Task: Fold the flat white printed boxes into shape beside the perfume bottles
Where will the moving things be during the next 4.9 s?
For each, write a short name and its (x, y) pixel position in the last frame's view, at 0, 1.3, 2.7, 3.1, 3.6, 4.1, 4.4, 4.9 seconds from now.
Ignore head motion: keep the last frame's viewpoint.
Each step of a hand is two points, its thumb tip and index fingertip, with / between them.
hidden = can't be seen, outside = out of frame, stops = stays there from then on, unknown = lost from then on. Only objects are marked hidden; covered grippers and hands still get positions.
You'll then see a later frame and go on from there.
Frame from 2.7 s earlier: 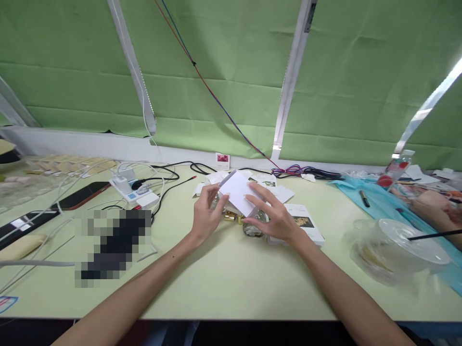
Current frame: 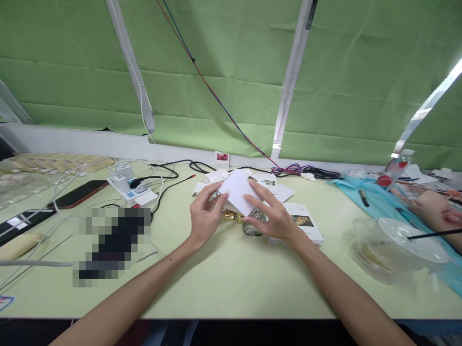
left hand: (228, 194)/(225, 185) (244, 214)/(243, 188) (240, 213)/(240, 183) (240, 212)/(237, 182) (241, 214)/(232, 184) (241, 214)/(231, 185) (241, 214)/(231, 183) (239, 213)/(236, 184)

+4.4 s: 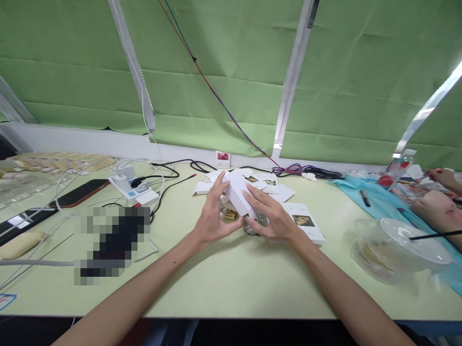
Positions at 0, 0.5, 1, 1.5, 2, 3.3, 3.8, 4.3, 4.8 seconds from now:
plain white cardboard box liner: (240, 193) (240, 193) (243, 195) (248, 206) (249, 205) (261, 192) stops
white printed perfume box: (215, 176) (215, 176) (215, 176) (215, 176) (215, 176) (226, 186) (228, 188) (229, 188) (230, 182)
left hand: (242, 214)/(232, 182) (240, 212)/(237, 183) (239, 213)/(233, 184) (244, 221)/(242, 188) (250, 223)/(243, 187) (232, 201)/(227, 196) (232, 202)/(226, 187) (225, 194)/(224, 186) (222, 190)/(222, 180)
right hand: (248, 218)/(243, 191) (247, 219)/(242, 193) (250, 213)/(247, 190) (253, 213)/(242, 200) (254, 211)/(246, 197) (263, 197)/(261, 184) stops

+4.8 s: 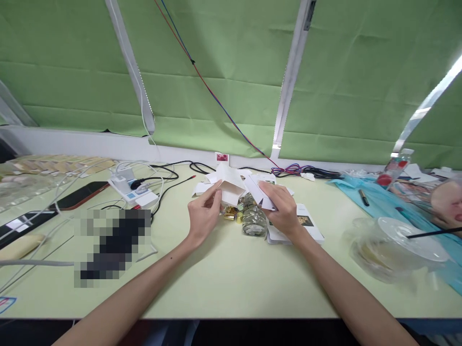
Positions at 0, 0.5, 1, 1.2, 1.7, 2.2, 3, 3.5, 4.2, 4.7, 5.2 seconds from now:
plain white cardboard box liner: (258, 192) (251, 201) (238, 211) (238, 210) (242, 206) (244, 205) (243, 204) (245, 205) (247, 204) stops
left hand: (221, 191)/(221, 181) (222, 190)/(221, 180) (222, 198)/(222, 182) (222, 194)/(221, 181) (223, 192)/(221, 181) (226, 193)/(225, 183) (228, 196)/(228, 185) (230, 202)/(232, 189) (232, 202)/(234, 190) (233, 204)/(237, 191) (233, 205)/(238, 193)
right hand: (263, 198)/(257, 186) (259, 210)/(253, 196) (244, 224)/(237, 211) (246, 220)/(238, 207) (250, 214)/(241, 201) (251, 214)/(243, 199) (250, 215)/(242, 199) (250, 214)/(241, 199) (250, 212)/(244, 197) (247, 213)/(246, 196) (248, 210)/(248, 194)

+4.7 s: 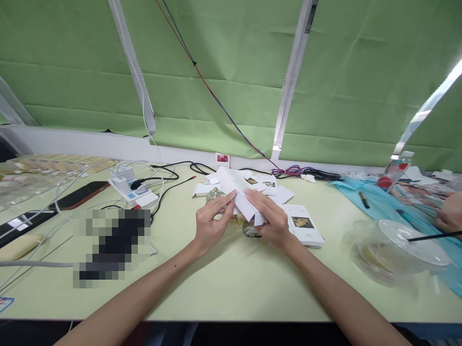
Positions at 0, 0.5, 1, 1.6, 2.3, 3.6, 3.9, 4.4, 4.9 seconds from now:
plain white cardboard box liner: (248, 206) (250, 205) (257, 204) (251, 216) (250, 216) (249, 214) (249, 214) (241, 204) (241, 202)
white printed perfume box: (232, 183) (232, 183) (238, 184) (228, 192) (227, 192) (230, 197) (230, 197) (223, 191) (221, 191)
left hand: (233, 205)/(238, 193) (233, 206)/(238, 194) (220, 188)/(218, 184) (218, 183)/(221, 178) (233, 201)/(228, 180) (237, 203)/(229, 184) (237, 202)/(228, 184) (230, 195)/(220, 181) (228, 193)/(216, 179)
right hand: (247, 214)/(247, 198) (248, 212)/(248, 196) (251, 210)/(256, 192) (246, 222)/(249, 204) (243, 222)/(247, 203) (240, 221)/(244, 202) (242, 220)/(244, 200) (244, 216)/(247, 196) (250, 210)/(248, 194)

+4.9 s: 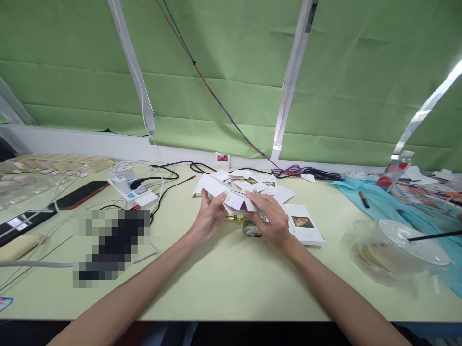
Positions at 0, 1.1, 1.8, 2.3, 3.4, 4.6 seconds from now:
white printed perfume box: (221, 190) (223, 192) (226, 192) (227, 192) (228, 193) (231, 195)
left hand: (228, 193)/(216, 179) (230, 195)/(219, 182) (233, 197)/(224, 185) (234, 199)/(225, 185) (233, 197)/(228, 185) (236, 200)/(229, 184)

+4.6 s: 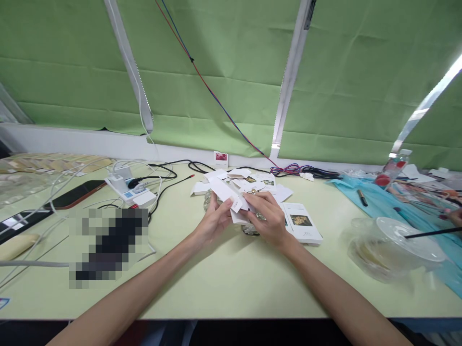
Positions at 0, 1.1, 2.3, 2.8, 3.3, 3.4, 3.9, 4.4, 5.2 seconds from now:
white printed perfume box: (230, 194) (233, 195) (233, 197) (238, 201) (238, 201) (238, 201) (238, 202) (237, 201) (236, 198)
left hand: (234, 199)/(227, 183) (231, 198)/(233, 184) (244, 218)/(222, 173) (231, 198)/(227, 176) (234, 199)/(228, 177) (236, 201)/(228, 178) (239, 206)/(227, 179) (238, 205)/(227, 178) (231, 198)/(225, 177)

